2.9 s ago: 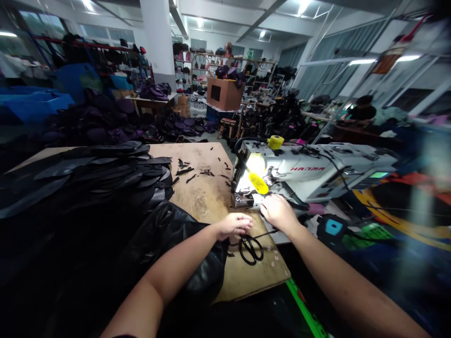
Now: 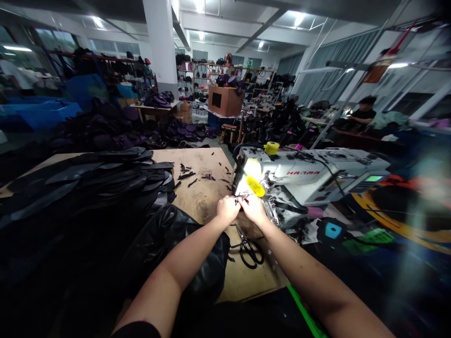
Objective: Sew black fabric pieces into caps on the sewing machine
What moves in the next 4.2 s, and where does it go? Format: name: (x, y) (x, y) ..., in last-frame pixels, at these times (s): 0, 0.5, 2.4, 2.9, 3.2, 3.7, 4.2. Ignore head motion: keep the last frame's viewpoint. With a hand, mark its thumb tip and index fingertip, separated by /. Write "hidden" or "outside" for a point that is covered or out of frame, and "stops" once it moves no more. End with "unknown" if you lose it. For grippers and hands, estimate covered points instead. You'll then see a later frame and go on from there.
left hand: (238, 200)/(235, 202) (237, 223)/(239, 223) unknown
right hand: (240, 197)/(238, 200) (239, 222)/(234, 224) unknown

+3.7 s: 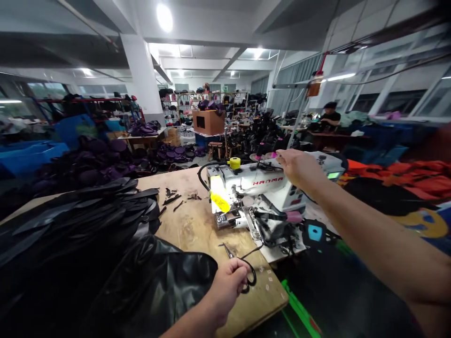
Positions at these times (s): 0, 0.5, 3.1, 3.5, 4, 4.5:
small metal bobbin case: hidden hidden hidden (228, 306) (230, 292) (232, 278)
left hand: (250, 270)/(250, 272) (248, 271)/(248, 273) (236, 308)/(231, 320) (238, 301)/(238, 297) (229, 295)/(234, 288) (240, 291)/(238, 277)
right hand: (277, 158)/(274, 154) (270, 163)/(268, 164) (277, 163)/(280, 165) (277, 162)/(280, 167) (275, 162)/(278, 166) (273, 158)/(274, 163)

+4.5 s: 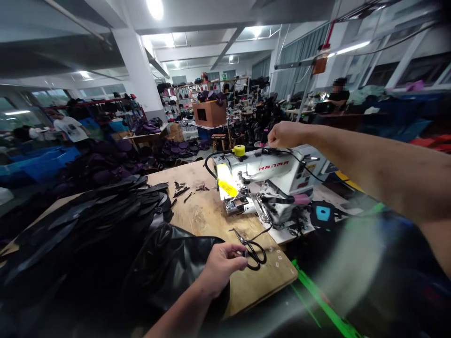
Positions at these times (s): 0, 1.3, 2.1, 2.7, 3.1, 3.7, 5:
black scissors: (251, 250) (251, 250) (251, 250) (251, 250) (251, 250) (256, 268) (299, 183)
small metal bobbin case: (244, 253) (258, 223) (272, 211) (279, 201) (283, 204) (297, 224) (290, 222)
left hand: (252, 263)/(249, 253) (268, 228)/(261, 219) (280, 217)/(277, 208) (285, 205)/(280, 201) (293, 211)/(287, 205) (311, 239)/(309, 222) (299, 234)/(298, 218)

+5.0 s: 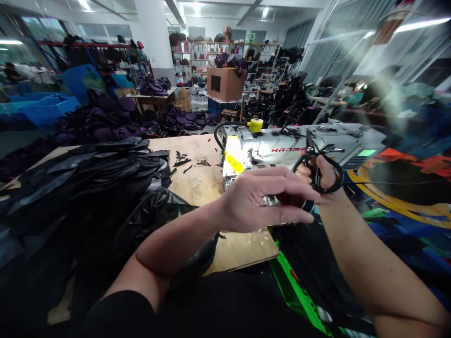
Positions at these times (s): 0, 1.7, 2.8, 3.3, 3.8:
black scissors: (319, 169) (245, 226) (248, 246) (250, 242) (250, 242)
small metal bobbin case: (309, 206) (227, 227) (224, 220) (225, 213) (224, 208)
left hand: (318, 221)/(320, 203) (231, 234)/(230, 229) (226, 225)/(227, 222) (228, 216)/(226, 214) (230, 212)/(224, 207)
right hand: (316, 156)/(300, 158) (311, 284)/(302, 273) (248, 250)/(239, 242) (225, 223)/(223, 222) (239, 193)/(237, 196)

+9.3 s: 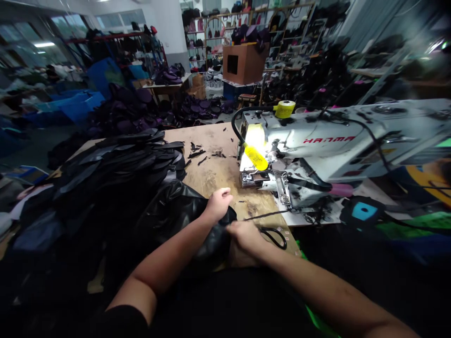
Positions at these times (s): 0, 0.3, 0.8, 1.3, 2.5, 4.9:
glossy black fabric cap: (185, 218) (185, 218) (202, 225) (186, 213) (186, 213) (219, 208)
metal binding guide: (283, 189) (283, 189) (284, 188) (285, 186) hidden (265, 175)
left hand: (232, 198)/(233, 191) (245, 193)/(247, 199) (222, 185)/(221, 188) (248, 221)/(247, 216) (238, 186)/(240, 178) (242, 176)/(241, 177)
right hand: (232, 223)/(233, 227) (242, 224)/(235, 220) unknown

